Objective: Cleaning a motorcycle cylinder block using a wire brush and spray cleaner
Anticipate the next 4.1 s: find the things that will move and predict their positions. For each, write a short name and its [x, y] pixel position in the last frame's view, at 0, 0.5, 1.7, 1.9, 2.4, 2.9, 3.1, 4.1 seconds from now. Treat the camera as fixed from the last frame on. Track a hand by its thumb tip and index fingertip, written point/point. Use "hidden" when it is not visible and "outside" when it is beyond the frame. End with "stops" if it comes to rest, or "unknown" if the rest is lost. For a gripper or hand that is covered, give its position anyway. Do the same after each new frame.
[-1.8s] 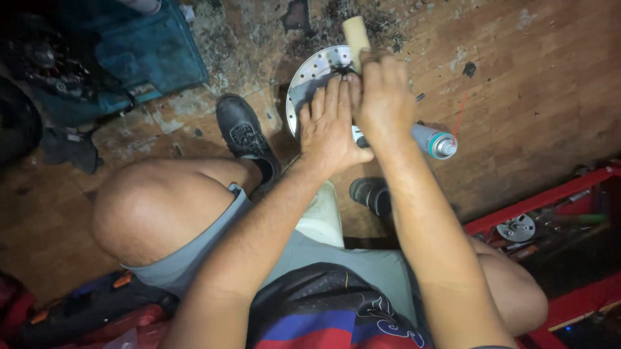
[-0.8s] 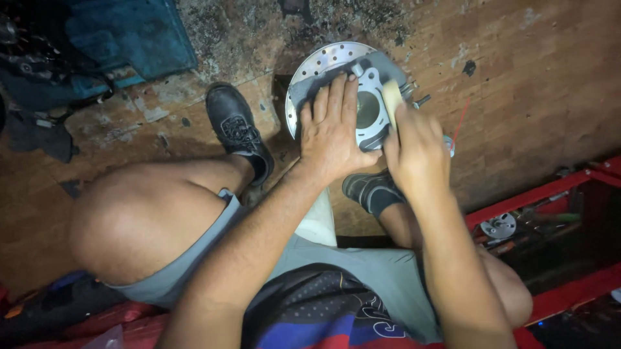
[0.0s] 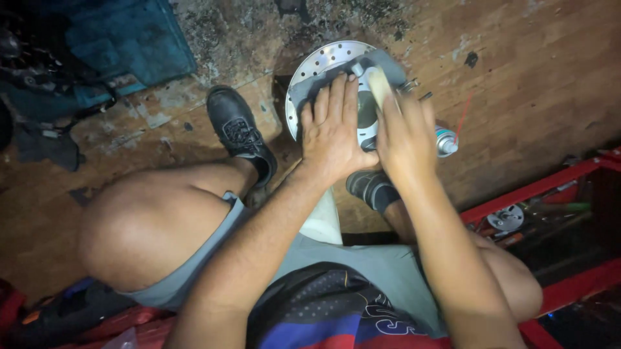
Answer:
wooden-handled wire brush: [381, 89] [392, 121] [396, 119] [365, 64] [368, 52] [380, 83] [389, 114] [368, 51]
metal motorcycle cylinder block: [366, 109] [366, 107] [364, 111] [360, 113] [361, 113] [361, 112] [362, 110] [355, 102]
right hand: [376, 107]/[381, 90] [387, 130]/[392, 114] [394, 135]/[399, 117] [370, 95]/[375, 74] [366, 84]/[373, 67] [377, 101]/[382, 86] [382, 133]/[390, 120] [372, 80]/[375, 67]

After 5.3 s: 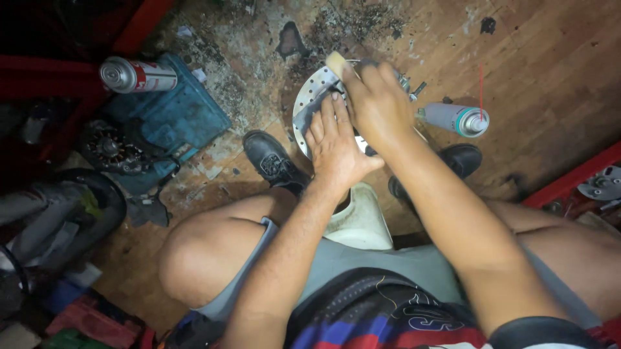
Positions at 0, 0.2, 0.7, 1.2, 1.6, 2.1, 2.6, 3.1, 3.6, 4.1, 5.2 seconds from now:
wooden-handled wire brush: [339, 66] [390, 119] [397, 124] [376, 101] [397, 118] [393, 103] [378, 101] [387, 117] [387, 114] [361, 92] [385, 106]
metal motorcycle cylinder block: [353, 120] [362, 123] [363, 120] [361, 121] [362, 120] [366, 124] stops
left hand: [382, 160]/[337, 99] [384, 159]/[338, 100] [386, 160]/[338, 100] [384, 161]/[337, 101] [386, 160]/[339, 100] [389, 163]/[342, 100] [391, 165]/[348, 101] [392, 163]/[352, 102] [395, 162]/[350, 101] [398, 161]/[351, 100] [391, 161]/[348, 101]
right hand: [352, 90]/[351, 77] [390, 135]/[390, 123] [400, 139]/[400, 127] [384, 121]/[383, 105] [400, 136]/[401, 120] [402, 124]/[402, 111] [381, 122]/[382, 107] [386, 130]/[387, 118] [391, 128]/[388, 118] [368, 112]/[373, 95] [386, 119]/[386, 106]

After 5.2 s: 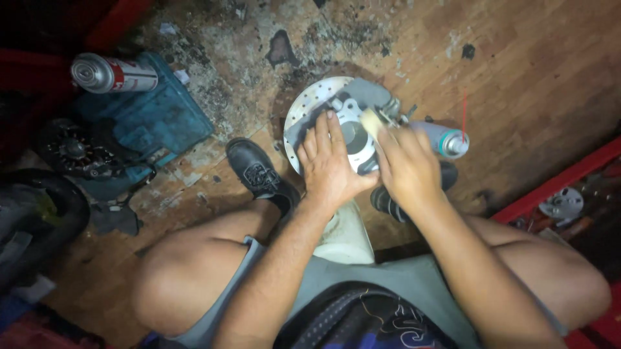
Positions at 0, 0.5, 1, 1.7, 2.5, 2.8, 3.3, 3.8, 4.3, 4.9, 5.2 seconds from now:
wooden-handled wire brush: [372, 124] [381, 134] [371, 122] [392, 144] [403, 140] [373, 123] [453, 141] [428, 144] [429, 135] stops
metal motorcycle cylinder block: [353, 137] [355, 136] [354, 135] [356, 135] [353, 134] [351, 136] [355, 139] [360, 149] stops
left hand: [374, 175]/[333, 114] [378, 175]/[333, 113] [378, 173]/[333, 112] [379, 172]/[333, 111] [377, 172]/[330, 110] [374, 174]/[330, 110] [354, 193]/[332, 118] [320, 161]/[336, 110] [330, 168]/[339, 104] [328, 157]/[344, 104] [328, 166]/[342, 104]
right hand: [373, 137]/[373, 124] [382, 146]/[381, 131] [375, 138]/[377, 125] [393, 154]/[393, 141] [404, 153]/[403, 139] [386, 139]/[382, 129] [453, 157]/[461, 131] [433, 154]/[430, 133] [385, 164]/[380, 157] [398, 166]/[388, 154] [392, 169]/[389, 161]

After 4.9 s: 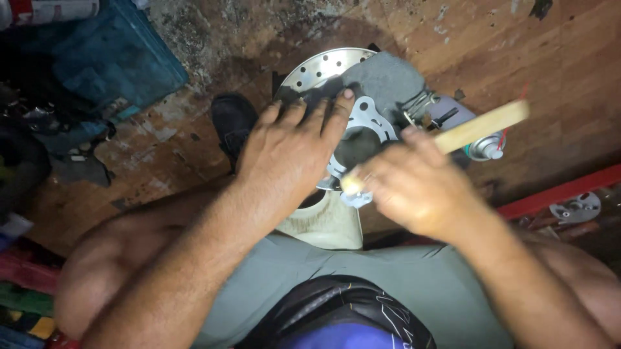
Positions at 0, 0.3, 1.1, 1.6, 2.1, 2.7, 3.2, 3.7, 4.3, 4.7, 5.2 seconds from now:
wooden-handled wire brush: [446, 142] [441, 143] [512, 102] [448, 133] [453, 117] [493, 86] [487, 88] [475, 92] [432, 116] [477, 80] [470, 82]
metal motorcycle cylinder block: [358, 145] [356, 146] [355, 142] [362, 150] [365, 158] [373, 156] [374, 157] [376, 161] [370, 163] [377, 157] [376, 157]
left hand: [313, 154]/[340, 88] [311, 164]/[337, 89] [310, 151]/[336, 90] [335, 185]/[329, 107] [342, 191]/[337, 119] [345, 190]/[341, 118] stops
right hand: [398, 174]/[389, 156] [391, 177]/[388, 167] [427, 134]/[423, 115] [394, 145]/[387, 122] [373, 150]/[362, 129] [388, 128]/[389, 133] [378, 145]/[377, 136] [366, 148]/[371, 145] [375, 161]/[362, 151] [379, 141]/[372, 144] [383, 143]/[368, 142]

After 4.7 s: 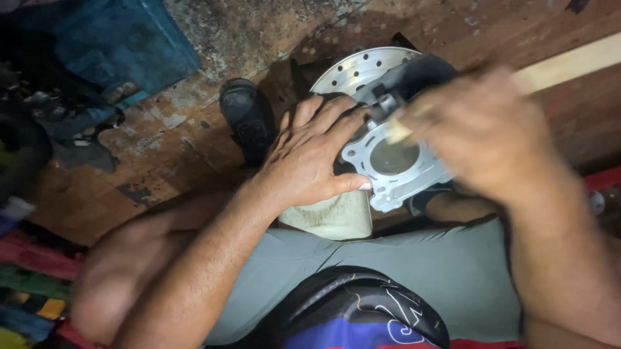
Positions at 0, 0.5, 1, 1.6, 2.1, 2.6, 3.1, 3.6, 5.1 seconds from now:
wooden-handled wire brush: [519, 81] [511, 84] [477, 113] [472, 133] [514, 167] [474, 124] [493, 154] [505, 207] [457, 218]
metal motorcycle cylinder block: [395, 155] [394, 154] [392, 158] [384, 156] [395, 147] [372, 146] [380, 150] [388, 149] [383, 136]
left hand: [363, 185]/[361, 112] [363, 185]/[361, 110] [364, 182]/[363, 112] [363, 180]/[360, 114] [366, 173]/[363, 101] [359, 172]/[359, 104] [358, 175]/[358, 110] [357, 178]/[360, 108] [348, 163]/[348, 106]
right hand: [402, 141]/[394, 143] [406, 143]/[390, 141] [387, 156]/[372, 143] [384, 149]/[375, 127] [427, 145]/[430, 127] [384, 120]/[388, 95] [406, 127]/[417, 102] [423, 167]/[437, 148] [375, 197]/[372, 182]

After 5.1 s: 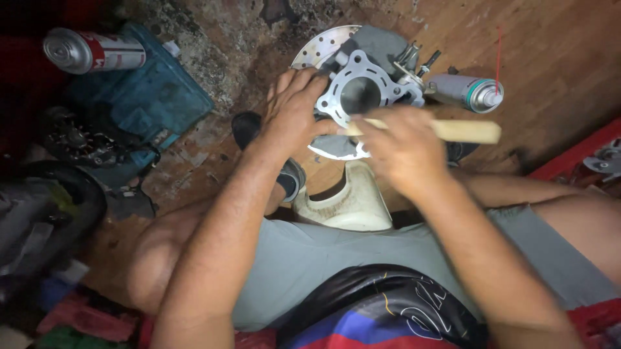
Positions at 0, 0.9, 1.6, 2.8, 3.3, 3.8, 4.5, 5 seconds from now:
wooden-handled wire brush: [437, 130] [386, 144] [388, 148] [510, 107] [512, 122] [426, 111] [404, 96] [464, 61]
metal motorcycle cylinder block: [362, 96] [376, 92] [375, 90] [367, 93] [362, 97] [364, 93] [369, 93] [363, 103]
left hand: [339, 128]/[327, 80] [349, 125]/[337, 75] [342, 118]/[333, 72] [338, 121]/[328, 80] [339, 119]/[321, 83] [344, 119]/[326, 76] [341, 136]/[334, 66] [332, 133]/[325, 74]
right hand: [360, 134]/[354, 121] [348, 128]/[346, 112] [346, 127]/[348, 113] [495, 115]/[519, 80] [494, 129]/[515, 97] [418, 117]/[423, 91] [394, 103]/[398, 75] [452, 71]/[475, 37]

